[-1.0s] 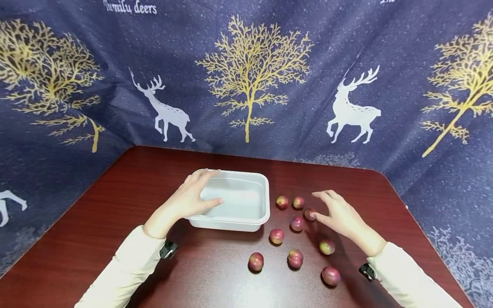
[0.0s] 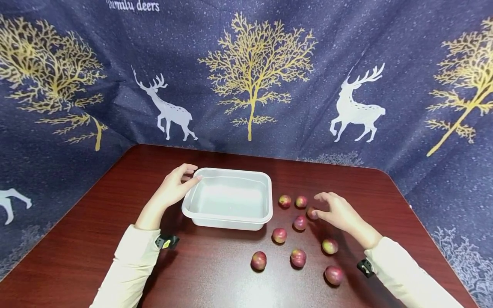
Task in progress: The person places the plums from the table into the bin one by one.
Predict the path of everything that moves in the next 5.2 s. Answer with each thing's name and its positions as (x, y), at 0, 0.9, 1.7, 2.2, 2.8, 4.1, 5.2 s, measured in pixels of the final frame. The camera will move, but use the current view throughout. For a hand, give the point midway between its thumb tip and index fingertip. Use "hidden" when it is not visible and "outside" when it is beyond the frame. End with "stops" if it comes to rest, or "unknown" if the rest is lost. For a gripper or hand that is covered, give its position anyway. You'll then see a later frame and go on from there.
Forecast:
red-yellow plum: (313, 214) (313, 214) (313, 212) (313, 211) (314, 208) (304, 188) (276, 176)
left hand: (196, 173) (187, 178) (190, 183) stops
right hand: (313, 205) (308, 209) (309, 212) (310, 211) (311, 208) (301, 188) (272, 173)

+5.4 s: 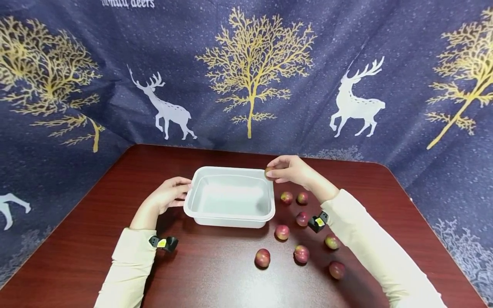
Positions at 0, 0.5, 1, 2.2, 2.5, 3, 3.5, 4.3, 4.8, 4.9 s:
red-yellow plum: (270, 173) (252, 181) (243, 188) (233, 204) (232, 207) (229, 214) stops
right hand: (267, 171) (249, 179) (240, 187) (229, 205) (228, 207) (229, 207) (228, 203) (237, 194) (245, 192) (247, 192)

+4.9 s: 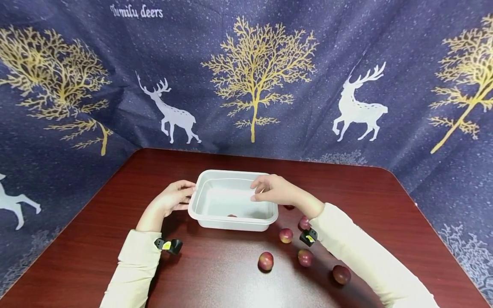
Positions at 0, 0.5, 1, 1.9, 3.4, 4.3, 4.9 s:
right hand: (250, 195) (262, 194) (275, 190) (295, 190) (301, 200) stops

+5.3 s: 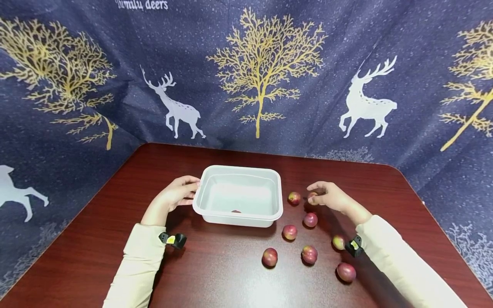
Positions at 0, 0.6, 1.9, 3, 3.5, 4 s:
red-yellow plum: (313, 198) (312, 196) (304, 187) (287, 184) (276, 184) (263, 189)
right hand: (308, 195) (310, 191) (303, 181) (284, 177) (273, 178) (258, 184)

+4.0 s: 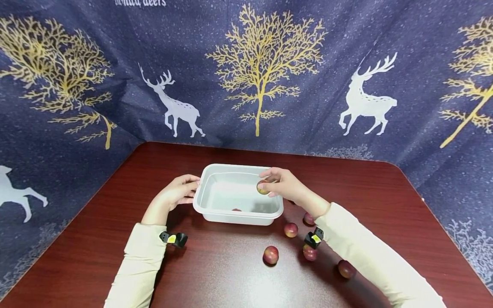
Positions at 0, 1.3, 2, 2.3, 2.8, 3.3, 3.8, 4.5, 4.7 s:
red-yellow plum: (263, 187) (253, 198) (258, 197) (260, 196) (265, 195) stops
right hand: (258, 182) (247, 196) (248, 194) (248, 193) (254, 188) (267, 185) (281, 188) (296, 202) (299, 205)

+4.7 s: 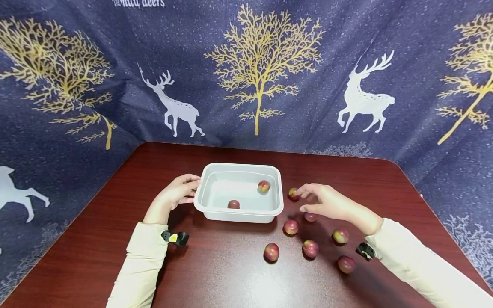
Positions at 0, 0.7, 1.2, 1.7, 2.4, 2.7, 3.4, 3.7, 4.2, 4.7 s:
purple-red plum: (310, 216) (310, 216) (310, 216) (310, 216) (309, 214) (308, 214) (310, 212) (311, 211) (311, 207) (304, 203)
right hand: (299, 203) (303, 210) (304, 212) (304, 215) (304, 216) (302, 214) (305, 210) (306, 207) (308, 203) (301, 198)

